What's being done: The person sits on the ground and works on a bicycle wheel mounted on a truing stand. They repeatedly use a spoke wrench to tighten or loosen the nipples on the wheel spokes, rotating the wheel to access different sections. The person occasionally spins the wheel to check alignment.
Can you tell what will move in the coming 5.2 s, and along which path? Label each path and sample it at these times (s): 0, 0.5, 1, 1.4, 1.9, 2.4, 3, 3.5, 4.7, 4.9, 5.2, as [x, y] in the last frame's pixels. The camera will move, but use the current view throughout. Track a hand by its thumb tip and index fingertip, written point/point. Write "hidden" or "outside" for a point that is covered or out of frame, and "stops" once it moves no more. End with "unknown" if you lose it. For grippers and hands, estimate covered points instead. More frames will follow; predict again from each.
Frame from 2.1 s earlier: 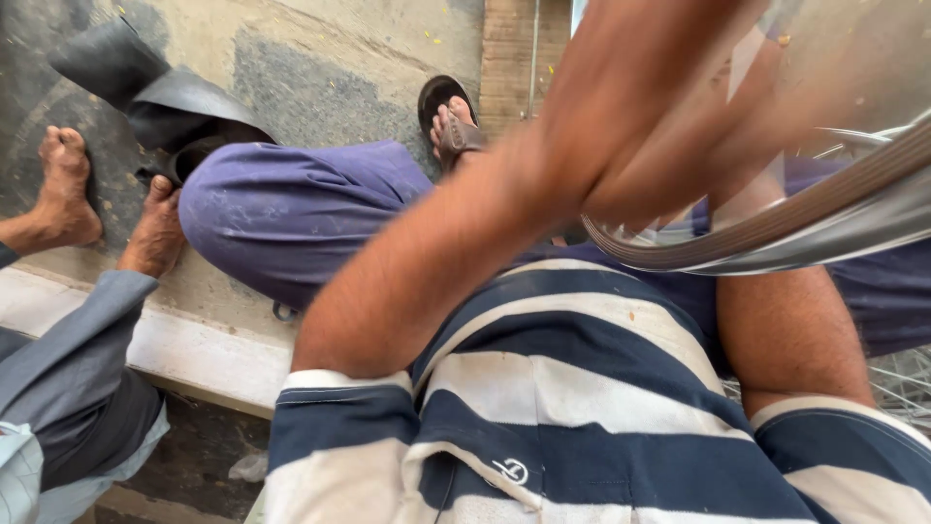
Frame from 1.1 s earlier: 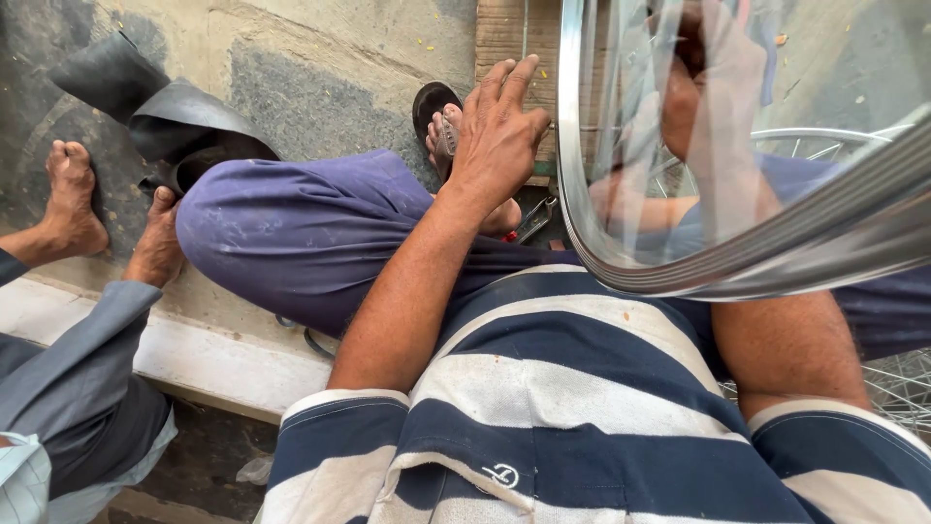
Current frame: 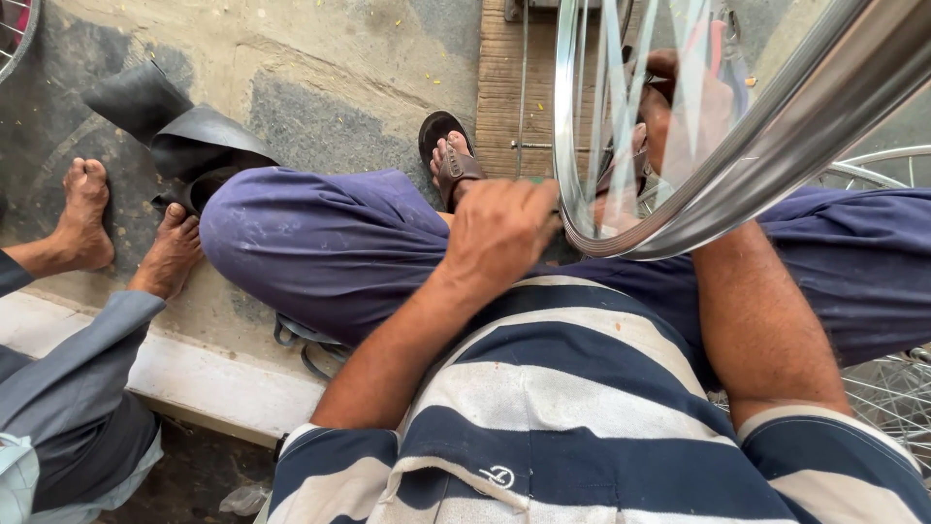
silver spoked bicycle wheel: [720, 116] [717, 107] [715, 112] [719, 120] [705, 119] [744, 50] [729, 73] [739, 76] [741, 90] [747, 86] [766, 90]
small metal spoke wrench: hidden hidden [624, 72] [631, 83] [596, 115] [598, 125] [583, 127] hidden [592, 136] [587, 142] [591, 134]
left hand: [550, 221]/[548, 192] [573, 254]/[562, 220] [569, 244]/[558, 215] [582, 267]/[569, 238] [566, 231]/[555, 188] [596, 75]/[599, 43] [595, 73]/[599, 50] [596, 70]/[600, 47] [608, 84]/[604, 75] [602, 94]/[596, 80] [599, 96]/[591, 90]
right hand: [635, 80]/[638, 68] [644, 85]/[636, 67] [636, 85]/[629, 69] [636, 84]/[631, 68] [606, 113]/[594, 96] [594, 122]/[590, 102] [572, 135]/[566, 110] [571, 129]/[573, 114] [582, 162]/[593, 131] [583, 156]/[576, 135] [592, 134]/[582, 108]

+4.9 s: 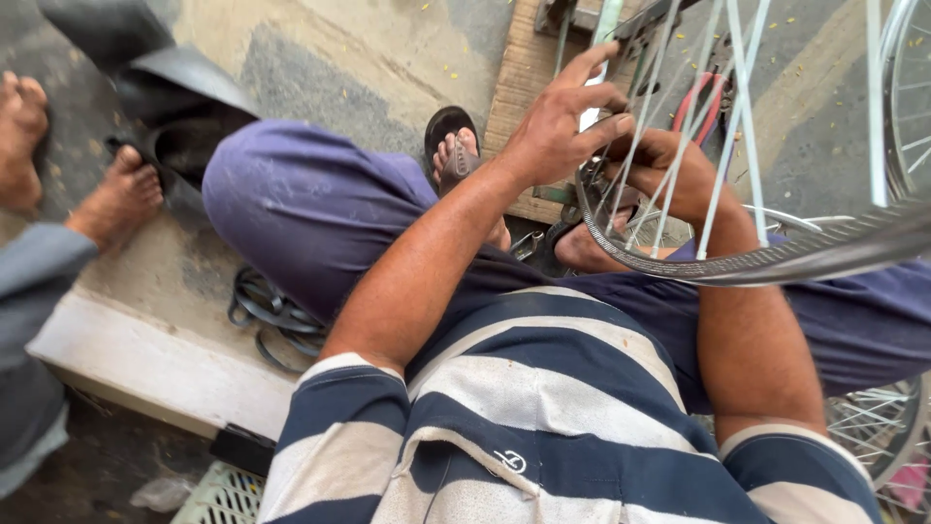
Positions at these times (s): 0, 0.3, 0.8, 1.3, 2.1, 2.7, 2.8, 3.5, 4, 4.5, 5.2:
silver spoked bicycle wheel: [749, 138] [761, 145] [741, 143] outside outside outside outside outside [744, 8] [829, 139] [740, 164]
small metal spoke wrench: [601, 164] [607, 157] [613, 146] hidden hidden hidden hidden hidden hidden hidden hidden
left hand: [626, 123]/[619, 110] [622, 124]/[611, 118] [618, 128]/[609, 121] [610, 121]/[607, 98] [620, 117]/[610, 106] [623, 116]/[615, 102] [624, 115]/[615, 102] [626, 115]/[616, 108] [616, 124]/[609, 103] [729, 281]/[715, 226] [583, 260]/[593, 231]
right hand: [596, 176]/[591, 157] [609, 157]/[603, 132] [611, 148]/[619, 123] [593, 160]/[593, 134] [576, 149]/[597, 122] [597, 138]/[603, 106] [598, 139]/[601, 113] [606, 171]/[584, 131] [586, 154]/[594, 129] [645, 112]/[657, 88] [654, 124]/[665, 104]

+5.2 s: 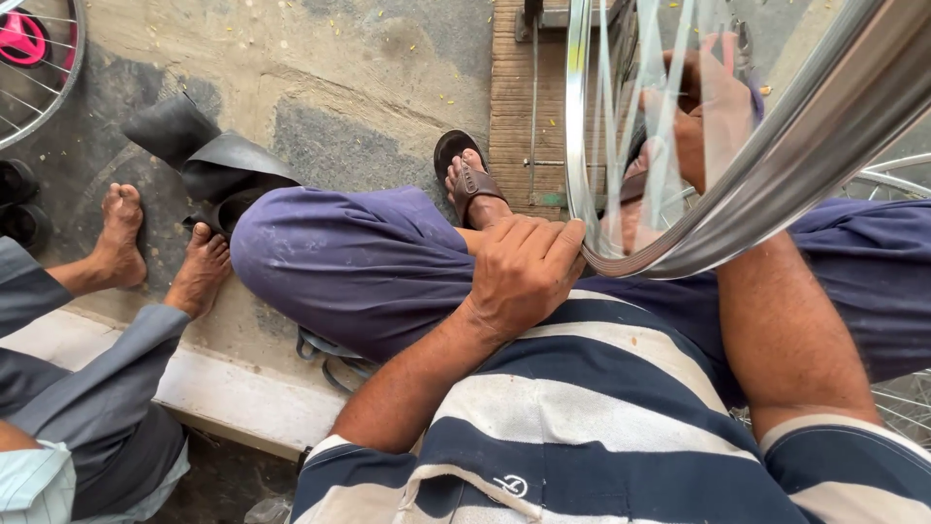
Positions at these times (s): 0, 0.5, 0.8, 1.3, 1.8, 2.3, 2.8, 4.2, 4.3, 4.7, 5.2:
silver spoked bicycle wheel: [727, 124] [726, 129] [725, 130] [724, 139] [719, 137] [720, 136] [714, 142] [715, 106] [720, 106] [725, 96] [713, 113]
small metal spoke wrench: hidden [649, 72] [640, 76] [645, 83] [645, 80] [646, 77] [644, 81] [586, 145] [588, 141] [591, 150] [598, 188]
left hand: [578, 252]/[579, 222] [579, 249]/[579, 222] [579, 249]/[578, 221] [634, 296]/[609, 252] [574, 249]/[573, 213] [582, 254]/[576, 228] [581, 258]/[576, 232] [595, 82]/[595, 65] [595, 83]/[595, 64] [595, 87]/[594, 69] [605, 97]/[595, 100]
right hand: [644, 95]/[655, 71] [639, 96]/[655, 71] [645, 95]/[657, 68] [639, 96]/[654, 65] [635, 90]/[647, 64] [641, 96]/[650, 65] [627, 95]/[642, 64] [567, 154]/[588, 131] [564, 148]/[590, 127] [562, 154]/[592, 150] [592, 198]/[586, 169]

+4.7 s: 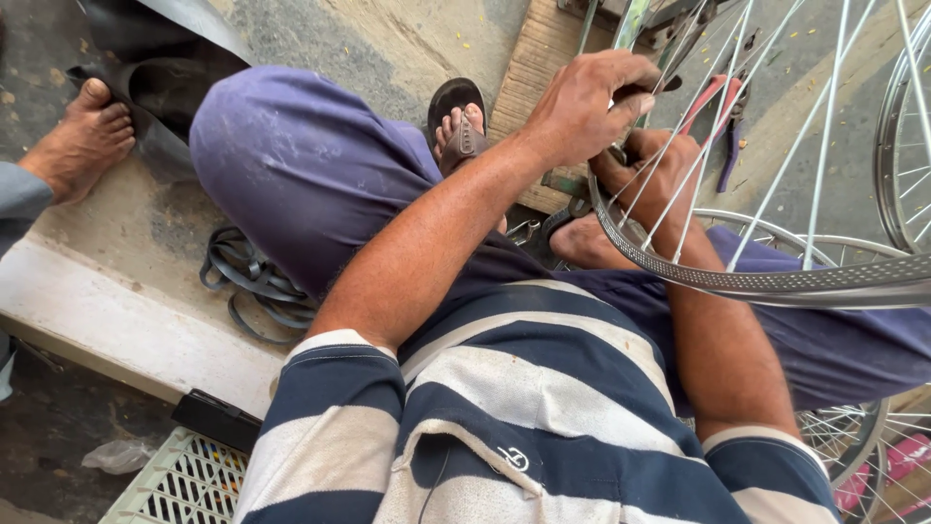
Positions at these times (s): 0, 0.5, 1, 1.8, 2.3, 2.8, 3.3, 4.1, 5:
silver spoked bicycle wheel: [764, 146] [769, 158] [766, 170] [758, 175] [748, 180] [751, 178] [881, 177] [767, 183] [826, 182]
small metal spoke wrench: [618, 156] [629, 195] [632, 139] [620, 146] [609, 145] [615, 143] [670, 120] hidden [679, 105]
left hand: [653, 96]/[654, 79] [680, 109]/[659, 109] [656, 109]/[641, 95] [648, 110]/[633, 101] [648, 113]/[635, 106] [648, 115]/[633, 104] [768, 310]/[767, 251] [604, 241]/[621, 210] [706, 292]/[706, 249]
right hand: [592, 151]/[616, 156] [624, 203]/[618, 173] [637, 145]/[639, 117] [622, 141]/[632, 123] [592, 144]/[623, 132] [622, 135]/[626, 118] [680, 110]/[684, 90] [680, 114]/[684, 101] [687, 111]/[687, 103]

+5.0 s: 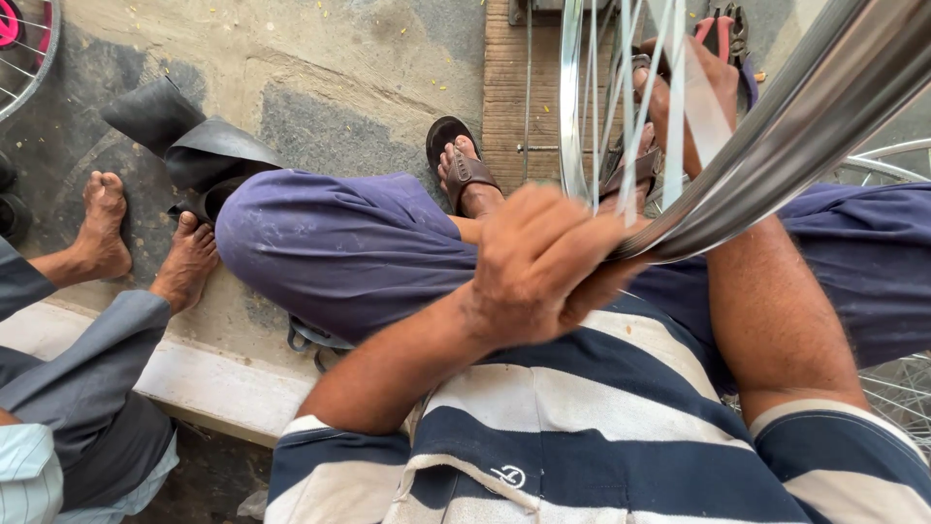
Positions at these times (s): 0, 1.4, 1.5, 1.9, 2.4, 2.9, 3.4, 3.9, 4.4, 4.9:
silver spoked bicycle wheel: [720, 124] [721, 124] [718, 125] [704, 107] [718, 68] [727, 64] [736, 86] [733, 101] [723, 98] [722, 94]
small metal spoke wrench: [639, 63] [635, 60] [640, 64] [602, 104] [581, 130] [574, 128] [606, 95] [586, 148] [578, 146] [572, 142]
left hand: [632, 269]/[616, 227] [580, 242]/[574, 216] [579, 244]/[573, 216] [568, 207]/[561, 186] [605, 82]/[586, 21] [593, 83]/[579, 23] [597, 108]/[580, 50] [601, 121]/[590, 66] [597, 120]/[587, 68] [594, 117]/[579, 53]
right hand: [647, 66]/[648, 56] [640, 70]/[643, 51] [639, 70]/[641, 49] [608, 102]/[610, 81] [570, 124]/[576, 103] [566, 130]/[575, 97] [599, 116]/[598, 82] [599, 153]/[584, 128] [569, 151]/[581, 129] [574, 141]/[572, 121]

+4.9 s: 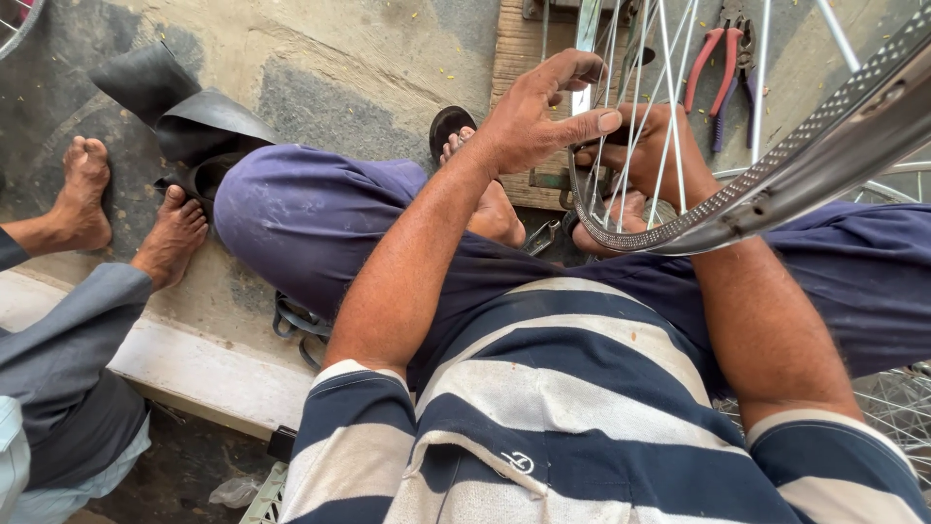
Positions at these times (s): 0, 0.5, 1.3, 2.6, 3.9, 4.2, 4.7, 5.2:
silver spoked bicycle wheel: [735, 116] [753, 119] [743, 132] [782, 119] [742, 135] [741, 136] [752, 135] [750, 138]
small metal spoke wrench: [585, 150] [642, 86] [677, 69] [665, 73] [665, 65] [659, 69] [667, 68] [683, 62]
left hand: [612, 127]/[600, 64] [688, 274]/[677, 219] [586, 234]/[589, 200] [736, 275]/[706, 198] [587, 235]/[588, 196] [583, 234]/[586, 199] [608, 261]/[600, 229] [595, 244]/[592, 214]
right hand: [587, 149]/[586, 129] [648, 102]/[651, 90] [680, 86]/[684, 71] [670, 87]/[680, 68] [670, 77]/[673, 67] [667, 80]/[673, 65] [674, 76]/[675, 53] [677, 73]/[685, 41]

